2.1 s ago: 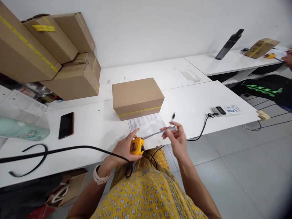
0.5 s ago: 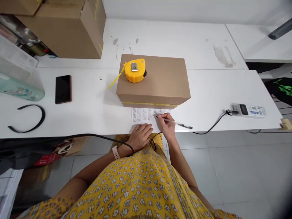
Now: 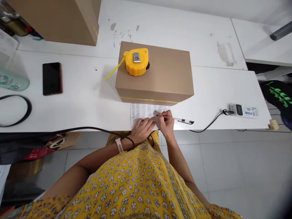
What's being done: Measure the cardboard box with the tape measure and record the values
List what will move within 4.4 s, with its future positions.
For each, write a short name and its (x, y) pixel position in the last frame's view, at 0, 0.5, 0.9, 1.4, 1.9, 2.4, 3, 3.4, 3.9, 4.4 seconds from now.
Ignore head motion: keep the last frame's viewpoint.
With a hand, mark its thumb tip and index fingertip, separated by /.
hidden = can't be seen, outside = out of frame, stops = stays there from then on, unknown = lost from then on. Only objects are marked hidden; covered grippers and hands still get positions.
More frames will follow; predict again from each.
black and clear pen: (175, 119) (173, 120) (172, 120) (174, 120) (173, 119) (174, 120) (173, 120) (178, 119) (175, 117) (191, 121)
right hand: (159, 113)/(161, 117) (158, 115)/(160, 118) (157, 115)/(160, 118) (159, 114)/(161, 118) (158, 114)/(160, 119) (159, 114)/(162, 118) (158, 115)/(161, 118) (163, 113)/(164, 114) (159, 113)/(162, 117) (176, 112)/(176, 117)

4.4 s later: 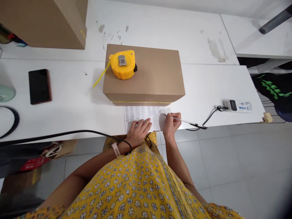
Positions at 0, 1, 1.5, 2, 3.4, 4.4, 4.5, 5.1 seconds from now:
black and clear pen: (185, 121) (172, 119) (170, 120) (169, 119) (171, 120) (174, 118) (171, 117) (169, 117)
right hand: (170, 113)/(171, 118) (156, 115)/(159, 119) (154, 115)/(157, 119) (154, 115)/(157, 119) (156, 115)/(158, 119) (158, 113)/(159, 117) (156, 113)/(158, 115) (154, 114)/(157, 117)

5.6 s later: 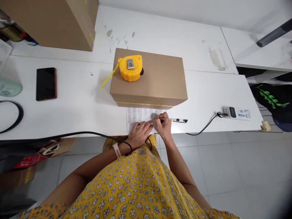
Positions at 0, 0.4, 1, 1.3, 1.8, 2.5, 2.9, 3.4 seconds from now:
yellow tape measure: (130, 68) (130, 68) (130, 68) (130, 68) (130, 68) (130, 68) (130, 68) (137, 71)
black and clear pen: (171, 119) (171, 119) (171, 119) (171, 119) (172, 134) (181, 123) (174, 120) (174, 120)
left hand: (150, 132)/(153, 125) (150, 132)/(152, 126) (150, 133)/(153, 125) (150, 133)/(153, 126) (149, 133)/(152, 126) (147, 135)/(153, 125) (141, 106)/(140, 95) (145, 85)/(142, 68)
right hand: (156, 116)/(159, 120) (157, 116)/(159, 119) (157, 116)/(159, 120) (157, 116)/(160, 120) (173, 123)/(171, 119) (182, 118)/(177, 110) (186, 117)/(183, 105) (188, 114)/(185, 110)

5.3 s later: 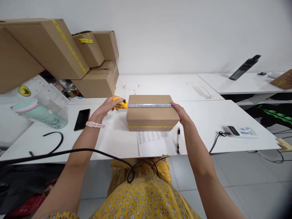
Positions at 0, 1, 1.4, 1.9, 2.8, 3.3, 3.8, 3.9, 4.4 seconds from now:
yellow tape measure: (120, 104) (161, 143) (163, 146) (159, 147) (132, 116) (159, 146) (163, 151) stops
cardboard box with yellow tape: (151, 112) (151, 112) (151, 112) (151, 112) (154, 105) stops
left hand: (124, 99)/(123, 102) (169, 145)/(168, 141) (172, 143)/(170, 142) (168, 147)/(164, 143) (141, 116)/(135, 110) (168, 145)/(159, 140) (174, 154)/(164, 146) stops
right hand: (172, 102)/(169, 106) (157, 90)/(157, 96) (155, 94)/(158, 99) (160, 86)/(159, 93) (172, 89)/(168, 91) (167, 88)/(161, 82) (165, 88)/(158, 87) stops

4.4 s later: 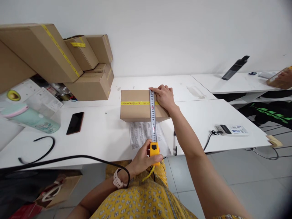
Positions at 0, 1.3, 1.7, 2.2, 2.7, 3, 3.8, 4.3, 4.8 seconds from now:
yellow tape measure: (155, 153) (139, 157) (139, 157) (138, 156) (141, 156) (140, 143) (133, 130) stops
cardboard box with yellow tape: (145, 106) (144, 122) (137, 119) (140, 104) (148, 104) stops
black and clear pen: (174, 143) (174, 143) (174, 143) (174, 143) (174, 143) (174, 143) (183, 140) (170, 146) (171, 143)
left hand: (163, 156)/(156, 149) (144, 169)/(143, 152) (144, 168)/(142, 150) (144, 167)/(143, 150) (147, 167)/(145, 144) (144, 152)/(140, 136) (156, 168)/(157, 148) (147, 162)/(156, 154) (153, 157)/(157, 153)
right hand: (156, 90)/(149, 88) (149, 130)/(155, 120) (144, 135)/(144, 128) (151, 113)/(149, 106) (179, 116)/(174, 118) (157, 136)/(157, 140) (174, 135)/(174, 130) (153, 138)/(154, 140) (155, 139)/(160, 144)

